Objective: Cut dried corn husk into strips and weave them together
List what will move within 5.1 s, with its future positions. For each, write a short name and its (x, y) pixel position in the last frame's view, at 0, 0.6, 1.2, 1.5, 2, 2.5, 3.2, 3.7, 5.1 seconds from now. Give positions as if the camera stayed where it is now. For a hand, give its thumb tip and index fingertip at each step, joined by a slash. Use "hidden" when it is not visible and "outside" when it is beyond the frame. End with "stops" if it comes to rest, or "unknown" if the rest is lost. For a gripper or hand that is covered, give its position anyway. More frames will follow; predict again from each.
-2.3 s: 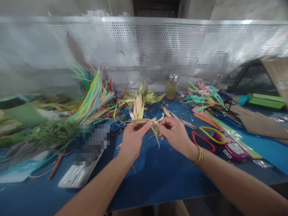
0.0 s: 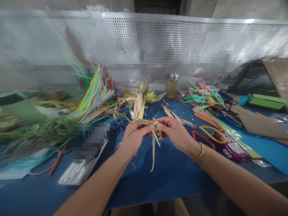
knotted corn husk strips: (154, 127) (155, 129) (161, 138) (159, 132) (153, 123) (152, 127) (151, 127) (154, 134) (151, 131)
left hand: (156, 125)/(155, 123) (158, 130)/(158, 128) (165, 140)/(163, 137) (162, 133)/(160, 130) (155, 125)/(154, 123) (159, 127)/(157, 129) (151, 121)/(156, 122) (157, 129)/(160, 134) (151, 125)/(153, 126)
right hand: (156, 124)/(154, 124) (156, 126)/(157, 127) (169, 109)/(172, 114) (170, 107)/(168, 114) (161, 118)/(164, 126) (159, 120)/(158, 126) (162, 114)/(162, 121) (149, 124)/(154, 125) (150, 118)/(152, 119)

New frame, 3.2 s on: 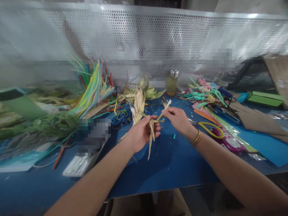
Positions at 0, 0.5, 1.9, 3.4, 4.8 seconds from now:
knotted corn husk strips: (152, 122) (155, 129) (152, 126) (150, 121) (143, 117)
left hand: (151, 117)/(157, 118) (157, 125)/(160, 129) (152, 121)/(154, 122) (157, 122)/(157, 123) (144, 115)/(146, 114)
right hand: (163, 110)/(163, 117) (150, 119)/(154, 121) (151, 114)/(152, 115) (159, 116)/(159, 117) (150, 136)/(146, 134)

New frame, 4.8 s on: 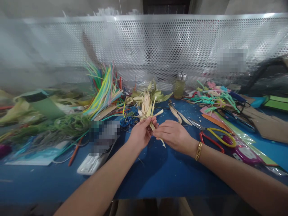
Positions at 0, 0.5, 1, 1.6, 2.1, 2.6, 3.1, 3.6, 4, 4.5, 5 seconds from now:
knotted corn husk strips: (151, 121) (156, 122) (160, 127) (158, 127) (156, 128) (159, 124) (163, 126) stops
left hand: (152, 119)/(154, 118) (155, 120)/(158, 119) (161, 124)/(166, 129) (165, 128)/(161, 127) (162, 125)/(159, 127) (158, 122)/(160, 124) (165, 131)/(166, 128) (164, 131)/(167, 127) (164, 131)/(167, 125) (163, 130)/(165, 123) (161, 129)/(161, 126)
right hand: (158, 140)/(154, 138) (175, 120)/(166, 111) (161, 122)/(165, 127) (165, 128)/(170, 134) (169, 123)/(174, 128) (169, 121)/(171, 127) (170, 122)/(173, 127) (166, 129)/(163, 122) (165, 125)/(166, 126) (165, 126)/(167, 127) (165, 123)/(167, 125)

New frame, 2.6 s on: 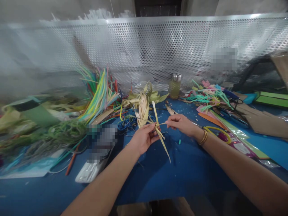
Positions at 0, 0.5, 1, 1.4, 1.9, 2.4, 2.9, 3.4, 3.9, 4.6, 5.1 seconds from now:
left hand: (155, 125)/(158, 126) (163, 133)/(164, 130) (162, 132)/(164, 128) (162, 133)/(164, 126) (161, 132)/(162, 125) (159, 131)/(159, 128) (160, 130)/(157, 133) (160, 130)/(155, 132) (161, 128)/(158, 131) (160, 130)/(160, 134) (162, 128)/(161, 132)
right hand: (166, 123)/(169, 129) (167, 123)/(171, 128) (164, 131)/(160, 124) (162, 127)/(164, 128) (162, 128)/(164, 129) (162, 125)/(164, 127) (163, 125)/(165, 126) (164, 123)/(166, 125) (164, 123)/(166, 125) (164, 124)/(165, 127) (166, 122)/(165, 122)

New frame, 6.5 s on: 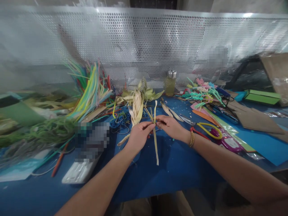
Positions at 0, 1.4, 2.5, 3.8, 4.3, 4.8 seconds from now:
left hand: (156, 125)/(157, 125) (155, 125)/(152, 128) (157, 126)/(153, 132) (153, 126)/(150, 128) (153, 121)/(151, 127) (156, 124)/(151, 129)
right hand: (157, 124)/(152, 123) (159, 125)/(153, 127) (156, 128)/(157, 132) (158, 126)/(156, 129) (155, 126)/(156, 133) (154, 129)/(155, 136)

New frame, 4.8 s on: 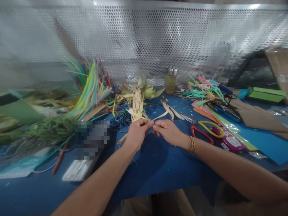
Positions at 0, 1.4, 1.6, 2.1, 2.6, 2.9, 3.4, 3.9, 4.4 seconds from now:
left hand: (156, 123)/(151, 128) (153, 120)/(152, 122) (154, 120)/(153, 121) (155, 121)/(154, 124) (154, 120)/(151, 122) (154, 120)/(151, 123) (152, 120)/(151, 121) stops
right hand: (154, 127)/(155, 135) (157, 123)/(153, 121) (157, 121)/(156, 119) (156, 120)/(157, 121) (157, 121)/(154, 120) (155, 125)/(152, 124) (156, 126)/(152, 126) (154, 123)/(153, 123) (162, 119)/(154, 117)

